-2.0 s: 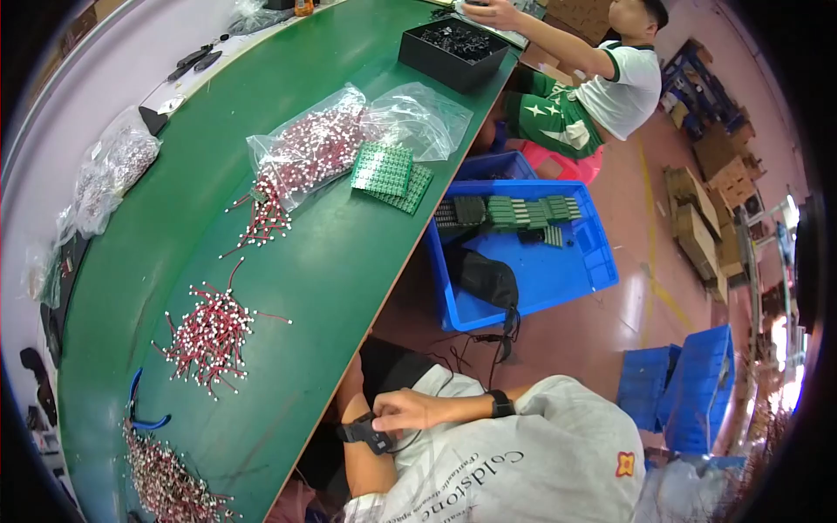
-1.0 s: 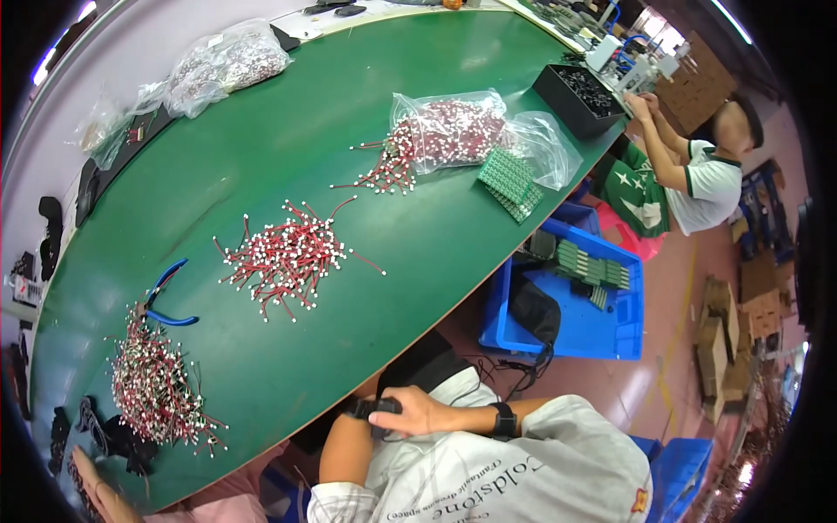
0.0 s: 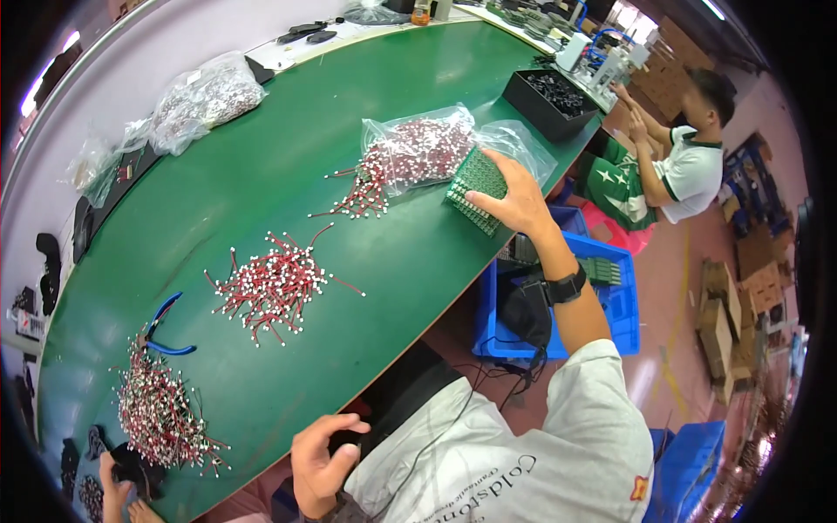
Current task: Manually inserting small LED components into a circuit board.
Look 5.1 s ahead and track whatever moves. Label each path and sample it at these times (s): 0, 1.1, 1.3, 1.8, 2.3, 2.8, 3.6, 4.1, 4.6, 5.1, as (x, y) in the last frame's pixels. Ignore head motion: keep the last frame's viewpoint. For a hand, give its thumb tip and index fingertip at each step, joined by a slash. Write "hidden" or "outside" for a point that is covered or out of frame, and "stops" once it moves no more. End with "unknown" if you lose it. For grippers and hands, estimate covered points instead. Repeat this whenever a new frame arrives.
green circuit board panel with white sockets: (476, 182) (337, 385) (355, 409) (346, 425) (300, 451) (289, 476) (304, 477) (287, 469) (272, 448) (205, 334)
left hand: (355, 447)/(353, 418) (333, 419)/(313, 381) (316, 435)/(303, 393) (314, 431)/(316, 418) (271, 502)/(256, 407) (281, 494)/(248, 433) (304, 492)/(265, 427) (288, 479)/(256, 422) (271, 454)/(256, 402) (206, 333)/(205, 299)
right hand: (476, 194)/(489, 148) (373, 352)/(324, 371) (368, 380)/(333, 404) (345, 395)/(321, 400) (329, 434)/(319, 417) (331, 470)/(313, 446) (364, 455)/(351, 436) (359, 386)/(351, 374) (292, 276)/(285, 276) (212, 269)/(220, 258)

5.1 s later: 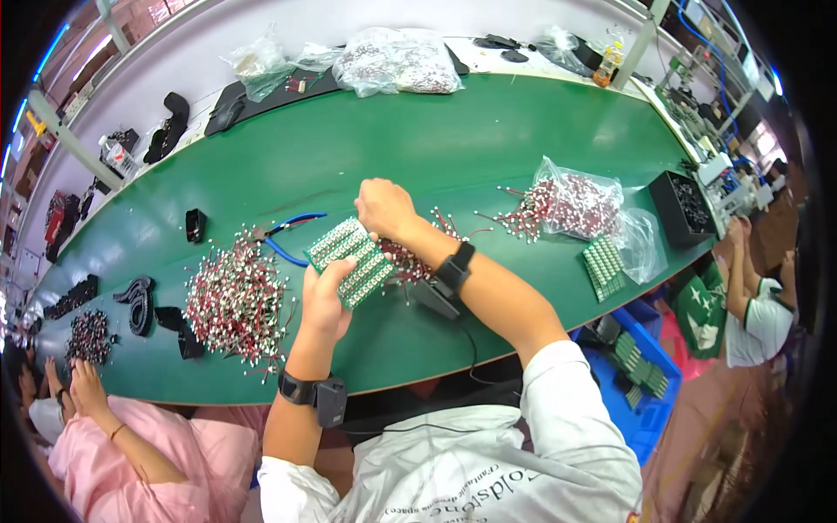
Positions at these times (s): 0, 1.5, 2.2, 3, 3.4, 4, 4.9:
green circuit board panel with white sockets: (351, 260) (415, 260) (414, 260) (406, 263) (396, 262) (406, 268) (407, 273)
left hand: (351, 260)/(361, 232) (421, 281)/(426, 229) (417, 280)/(422, 231) (408, 285)/(422, 233) (401, 274)/(401, 224) (411, 285)/(410, 232) (415, 288)/(414, 237)
right hand: (359, 209)/(371, 204) (434, 238)/(440, 234) (436, 238)/(443, 235) (453, 244)/(454, 235) (494, 298)/(491, 292) (433, 252)/(435, 244) (422, 254)/(433, 249)

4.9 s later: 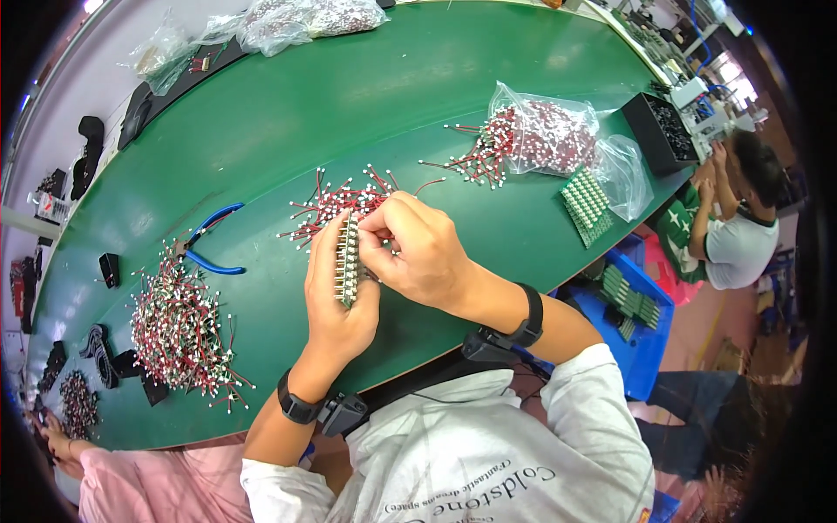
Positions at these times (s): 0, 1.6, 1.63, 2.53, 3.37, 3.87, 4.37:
green circuit board panel with white sockets: (348, 260) (261, 233) (262, 233) (290, 234) (263, 233) (273, 232) (288, 236)
red wire lead with white ends: hidden (270, 180) (269, 181) hidden (269, 177) (284, 178) (303, 182)
red wire lead with white ends: (382, 241) (273, 185) (273, 186) hidden (274, 180) (288, 182) (305, 185)
red wire lead with white ends: hidden (315, 154) (314, 156) (297, 209) (279, 193) (287, 199) (292, 215)
left hand: (363, 275)/(347, 213) (276, 237)/(236, 200) (277, 238)/(237, 200) (310, 236)/(275, 195) (277, 238)/(242, 195) (286, 242)/(244, 197) (302, 241)/(263, 197)
right hand: (361, 234)/(373, 226) (315, 153)/(312, 151) (314, 158)/(311, 156) (294, 212)/(301, 204) (317, 199)/(310, 191) (305, 212)/(291, 197) (298, 216)/(300, 209)

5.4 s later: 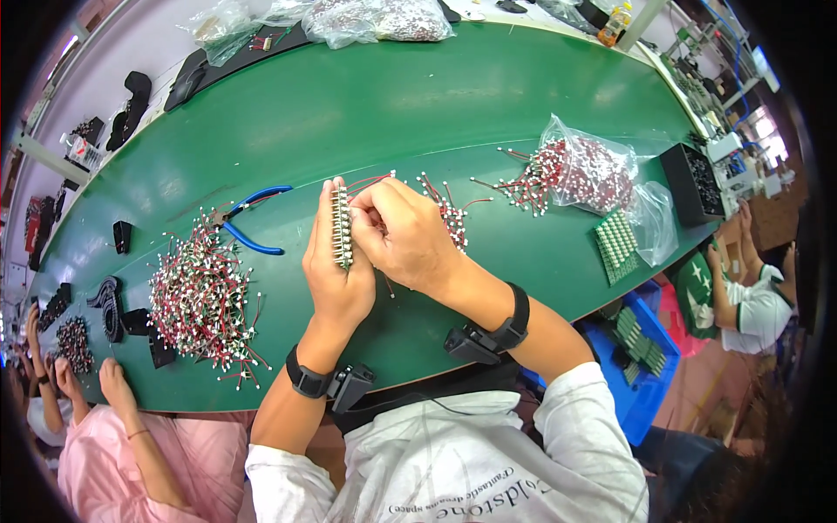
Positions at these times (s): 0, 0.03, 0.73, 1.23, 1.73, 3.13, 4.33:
green circuit board panel with white sockets: (341, 228) (341, 228) (310, 214) (321, 216) (325, 218) (348, 228) (267, 206)
red wire lead with white ends: (370, 179) (370, 179) (332, 171) (341, 171) (344, 174) hidden (276, 160)
red wire lead with white ends: hidden hidden (333, 175) (342, 175) (346, 178) hidden (282, 168)
red wire lead with white ends: (354, 209) (354, 209) (336, 181) (345, 184) (350, 184) hidden (284, 172)
red wire lead with white ends: hidden hidden (450, 183) (429, 163) (364, 215) (362, 222) (292, 188)
left hand: (357, 224)/(327, 182) (357, 224)/(329, 182) (324, 228)/(293, 179) (334, 230)/(302, 180) (338, 231)/(306, 183) (352, 245)/(335, 183) (280, 214)/(242, 179)
right hand: (355, 213)/(362, 207) (356, 213)/(362, 206) (449, 178)/(460, 173) (432, 160)/(433, 159) (372, 216)/(367, 212) (363, 217)/(369, 212) (361, 204)/(365, 193)

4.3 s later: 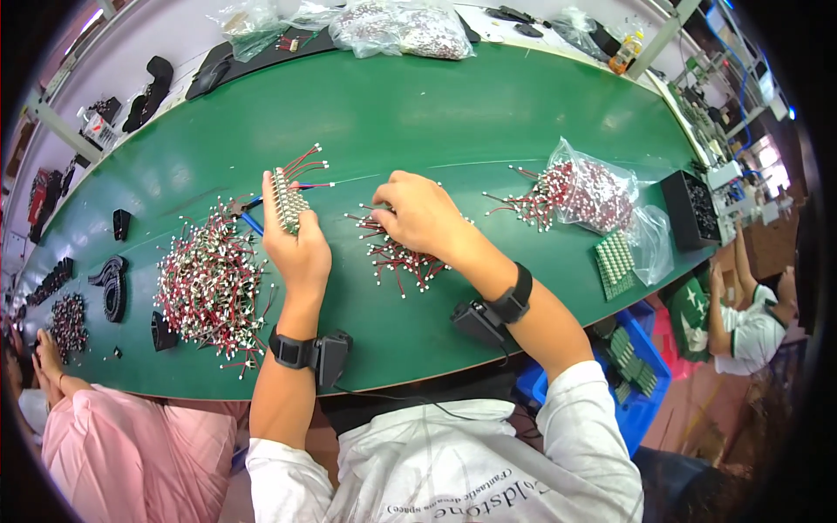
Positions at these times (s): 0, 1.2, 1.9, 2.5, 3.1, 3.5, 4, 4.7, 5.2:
green circuit board panel with white sockets: (289, 200) (310, 208) (331, 214) (334, 215) (345, 218) (349, 221) (360, 224) stops
red wire lead with white ends: (302, 157) (325, 164) (350, 171) (352, 175) (370, 176) (375, 180) (391, 186) (398, 188) (401, 188)
red wire lead with white ends: (307, 166) (329, 174) (353, 182) (356, 185) (371, 188) hidden hidden hidden hidden
red wire lead with white ends: (309, 170) (330, 179) (354, 185) (357, 189) hidden hidden hidden hidden hidden
red wire lead with white ends: (315, 186) (333, 193) (356, 203) (358, 205) hidden hidden hidden hidden hidden
small bunch of red wire leads: (382, 209) (396, 181) (395, 197) (374, 231) (384, 219) (387, 215) (396, 227) (402, 227) (400, 237)
left hand: (301, 210)/(267, 171) (320, 215)/(288, 175) (342, 222)/(312, 181) (345, 223)/(317, 181) (358, 226)/(329, 183) (364, 226)/(336, 183) (386, 230)/(356, 184) stops
right hand: (379, 208)/(384, 198) (401, 183)/(393, 183) (387, 203)/(379, 202) (375, 226)/(371, 230) (370, 219)/(366, 214) (371, 217)/(369, 209) (379, 221)/(379, 213) (381, 221)/(385, 214) (382, 222)/(386, 217)

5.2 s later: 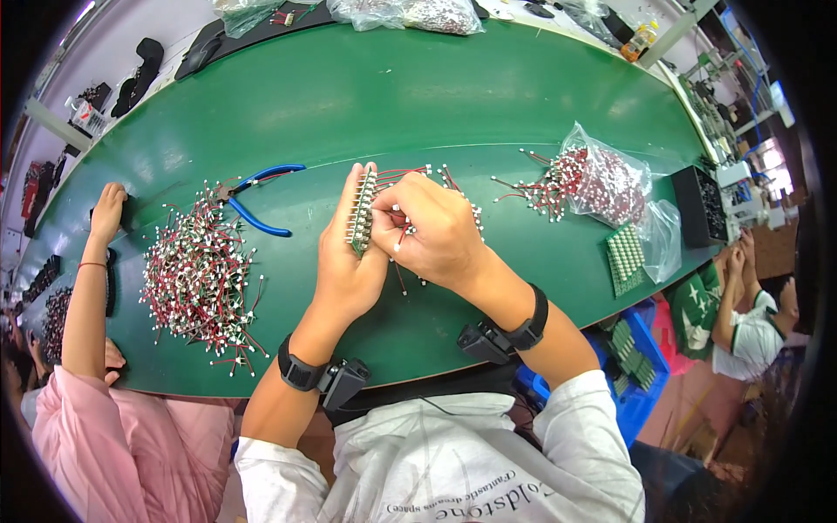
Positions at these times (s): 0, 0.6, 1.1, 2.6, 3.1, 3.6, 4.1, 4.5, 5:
green circuit board panel with white sockets: (361, 211) (362, 219) (351, 210) (353, 211) (359, 210) (321, 196) (335, 202) (350, 209) (355, 209)
red wire lead with white ends: (402, 170) (409, 173) (394, 162) (385, 162) (387, 165) (341, 150) (357, 155) (381, 161) (383, 163)
red wire lead with white ends: hidden hidden (394, 168) (383, 175) (386, 179) (346, 163) (363, 169) (379, 176) (381, 178)
red wire lead with white ends: hidden hidden hidden (379, 188) (382, 190) (369, 186) (358, 182) (376, 185) (378, 187)
small bunch of red wire leads: (400, 226) (410, 244) (409, 232) (397, 241) (380, 230) (375, 203) (365, 213) (367, 223) (371, 223)
left hand: (382, 220)/(357, 162) (387, 227)/(361, 160) (366, 217)/(338, 155) (370, 216)/(335, 160) (375, 217)/(342, 159) (340, 208)/(302, 157) (351, 217)/(313, 164) (371, 217)/(333, 161) (372, 219)/(339, 159)
right hand: (380, 209)/(385, 203) (377, 222)/(384, 216) (375, 218)/(379, 206) (378, 220)/(376, 214) (383, 217)/(383, 213) (378, 209)/(376, 197) (373, 217)/(374, 213) (374, 230)/(370, 220) (377, 230)/(378, 224)

